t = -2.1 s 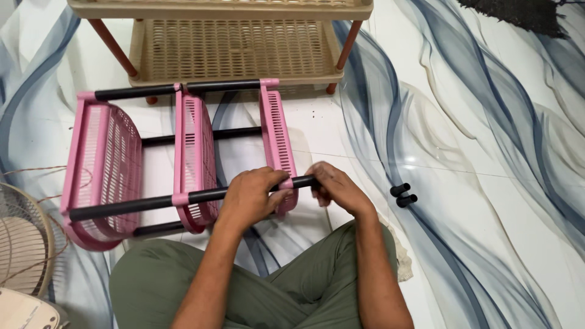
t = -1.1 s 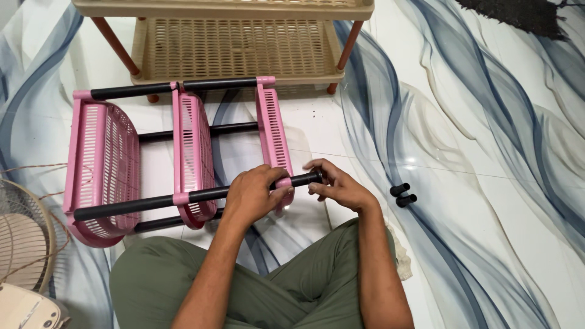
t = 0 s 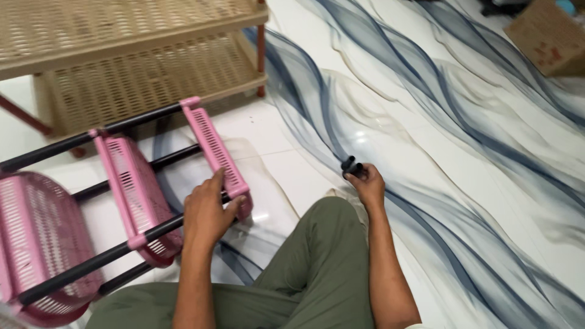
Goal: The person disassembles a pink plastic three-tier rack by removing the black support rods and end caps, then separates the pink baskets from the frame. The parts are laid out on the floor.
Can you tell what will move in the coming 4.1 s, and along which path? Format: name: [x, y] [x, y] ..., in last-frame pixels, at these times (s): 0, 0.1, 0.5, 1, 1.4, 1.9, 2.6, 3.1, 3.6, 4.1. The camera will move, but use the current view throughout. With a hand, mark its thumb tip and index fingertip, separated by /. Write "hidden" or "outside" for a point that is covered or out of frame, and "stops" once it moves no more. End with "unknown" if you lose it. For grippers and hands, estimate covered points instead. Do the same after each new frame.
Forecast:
pink three-tier plastic rack: [135, 196] [137, 197] [157, 185] [140, 199] [131, 188] [114, 196] [144, 199] stops
short black end cap: [359, 170] [366, 179] [354, 184] [345, 176] stops
black support rod: [143, 118] [143, 118] [143, 118] [143, 118] [145, 115] [140, 118] [190, 153] [193, 175] [195, 176] [194, 183]
black support rod: [175, 156] [175, 156] [175, 156] [175, 156] [174, 155] [165, 159] [162, 111] [181, 112] [181, 108] [185, 109]
left hand: [242, 199]/[221, 168] [245, 200]/[220, 168] [253, 198]/[233, 166] [235, 213]/[198, 178] [205, 216]/[189, 203] [136, 190]/[105, 188] [160, 191]/[157, 191] [156, 193]/[145, 179] [168, 190]/[164, 183] [170, 194]/[164, 180]
right hand: [347, 175]/[356, 169] [357, 183]/[368, 176] [348, 189]/[359, 184] [349, 182]/[355, 181] [251, 192]/[260, 157] [219, 220]/[229, 177] [249, 207]/[263, 180] [243, 226]/[266, 197] [231, 183]/[219, 156] [210, 195]/[204, 172]

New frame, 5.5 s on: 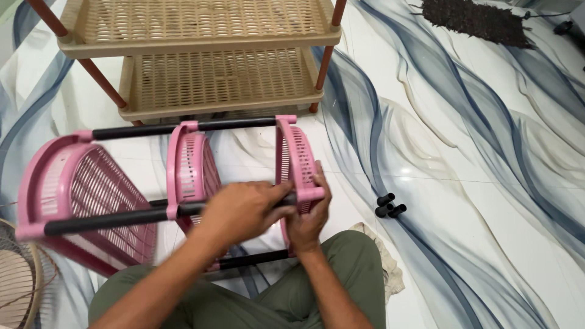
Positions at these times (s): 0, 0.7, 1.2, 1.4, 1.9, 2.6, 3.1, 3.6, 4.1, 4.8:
pink three-tier plastic rack: [194, 192] [194, 198] [201, 176] [206, 171] [207, 168] [220, 138] [211, 138] stops
black support rod: [247, 204] [275, 208] [254, 212] [249, 211] [249, 210] [234, 212] [264, 218] [296, 202] [338, 184] [436, 232]
black support rod: [237, 123] [231, 123] [235, 106] [238, 106] [230, 96] [247, 73] stops
left hand: [288, 213]/[285, 190] [293, 264]/[309, 253] [259, 246]/[275, 238] [255, 243]/[270, 235] [253, 245]/[266, 233] [240, 241]/[250, 224] [260, 247]/[269, 232] [272, 227]/[272, 212] [317, 219]/[326, 220] [437, 261]/[421, 248]
right hand: [292, 191]/[316, 173] [291, 197]/[313, 173] [279, 200]/[309, 165] [280, 198]/[309, 163] [279, 189]/[300, 165] [278, 170]/[310, 143] [294, 192]/[305, 177] [312, 196]/[306, 188] [334, 204]/[330, 187] [435, 246]/[444, 244]

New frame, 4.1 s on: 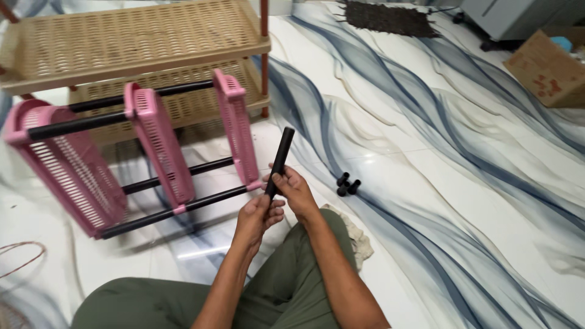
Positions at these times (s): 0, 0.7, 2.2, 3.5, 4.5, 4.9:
pink three-tier plastic rack: [162, 148] [162, 148] [162, 148] [162, 148] [159, 163] [168, 182]
black support rod: [280, 164] [382, 196] [383, 178] [374, 167] stops
black support rod: [185, 88] [185, 88] [185, 88] [185, 88] [178, 94] [196, 119]
left hand: [266, 195]/[275, 195] [384, 216]/[371, 210] [381, 201]/[376, 201] [161, 150]/[148, 139] [119, 163]/[139, 158] [153, 230]/[167, 219]
right hand: [275, 177]/[271, 165] [383, 206]/[391, 204] [371, 190]/[388, 182] [256, 167]/[272, 145] [253, 163]/[250, 147] [238, 149]/[250, 114]

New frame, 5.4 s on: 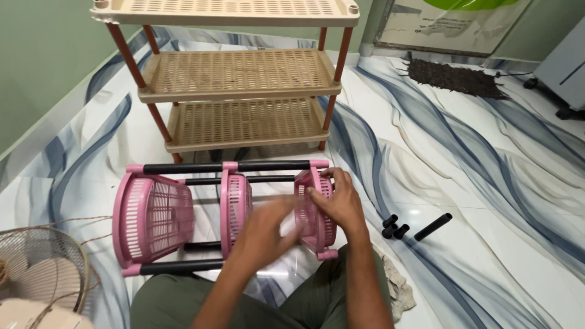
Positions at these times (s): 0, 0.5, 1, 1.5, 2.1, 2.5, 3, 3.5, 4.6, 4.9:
pink three-tier plastic rack: [235, 215] [230, 222] [229, 223] [222, 218] [225, 231] [214, 231] [232, 230] [234, 232] [236, 231] [239, 229]
black support rod: [273, 165] [270, 178] [269, 178] [266, 175] [273, 184] [267, 186] [276, 181] [282, 182] [286, 180] [287, 177]
left hand: [298, 227]/[297, 206] [308, 182]/[295, 171] [310, 178]/[294, 171] [305, 180]/[286, 171] [286, 182]/[281, 166] [281, 176]/[275, 163] [247, 181]/[229, 154] [220, 177]/[220, 167] [225, 174]/[224, 166] [224, 173]/[224, 167]
right hand: [310, 190]/[326, 175] [311, 198]/[325, 179] [311, 196]/[324, 179] [313, 193]/[326, 182] [317, 178]/[309, 175] [319, 174]/[311, 171] [308, 168]/[308, 154] [250, 191]/[254, 190] [269, 182]/[267, 177] [266, 178]/[269, 168]

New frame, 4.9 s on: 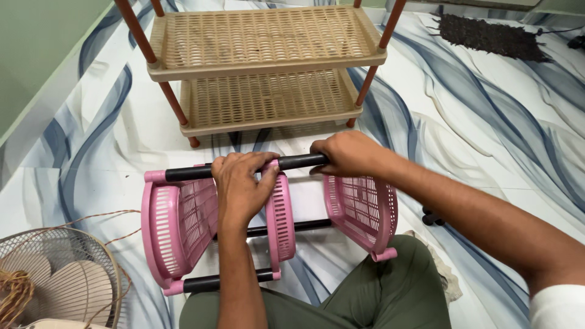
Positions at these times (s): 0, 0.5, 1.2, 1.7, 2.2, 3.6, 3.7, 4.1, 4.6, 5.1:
pink three-tier plastic rack: [278, 219] [278, 220] [279, 218] [280, 218] [281, 218] [282, 217] [283, 218] [283, 219] [283, 218] [289, 208]
black support rod: [326, 159] [327, 157] [327, 158] [329, 158] [327, 153] [325, 151] [327, 152] [327, 156] [404, 139] [396, 200]
left hand: [275, 167]/[274, 159] [276, 166]/[275, 157] [275, 165]/[273, 156] [277, 167]/[272, 157] [277, 166]/[275, 156] [280, 166]/[277, 156] [279, 167]/[277, 157] [281, 168]/[275, 157] [285, 166]/[277, 157] [385, 194]/[368, 156]
right hand: [317, 168]/[319, 155] [321, 163]/[320, 158] [316, 172]/[329, 158] [321, 168]/[322, 151] [353, 160]/[344, 146] [301, 158]/[296, 147] [304, 154]/[300, 144] [300, 177]/[298, 168] [375, 144]/[383, 121] [385, 202]/[394, 186]

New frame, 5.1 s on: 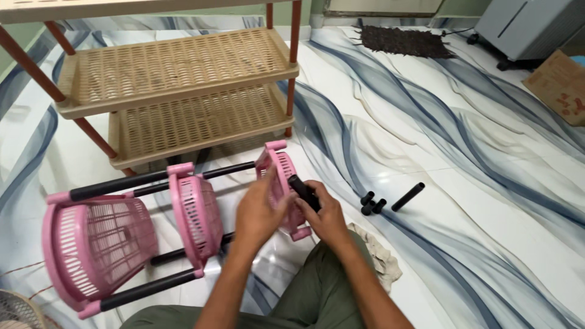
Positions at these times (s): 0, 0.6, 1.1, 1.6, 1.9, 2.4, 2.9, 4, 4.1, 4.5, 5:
pink three-tier plastic rack: [197, 219] [214, 209] [240, 202] [243, 200] [240, 200] [236, 202] [240, 199] [201, 207] [192, 209] [195, 221] [208, 192]
black support rod: [308, 196] [411, 229] [430, 231] [433, 221] [444, 226] [431, 227] [418, 210] [408, 215] stops
left hand: [288, 191]/[268, 160] [308, 196]/[289, 174] [311, 196]/[292, 175] [312, 196]/[293, 175] [311, 197]/[291, 175] [310, 199]/[290, 177] [310, 199]/[291, 176] [225, 189]/[204, 170] [205, 188]/[173, 170] [193, 201]/[191, 191] [222, 239]/[211, 243]
right hand: [299, 200]/[306, 184] [414, 226]/[407, 223] [418, 235]/[430, 229] [415, 228]/[422, 223] [439, 226]/[450, 229] [415, 231]/[424, 232] [400, 218]/[410, 218] [283, 185]/[302, 157] [272, 193]/[291, 164] [274, 219]/[292, 180] [283, 231]/[291, 193]

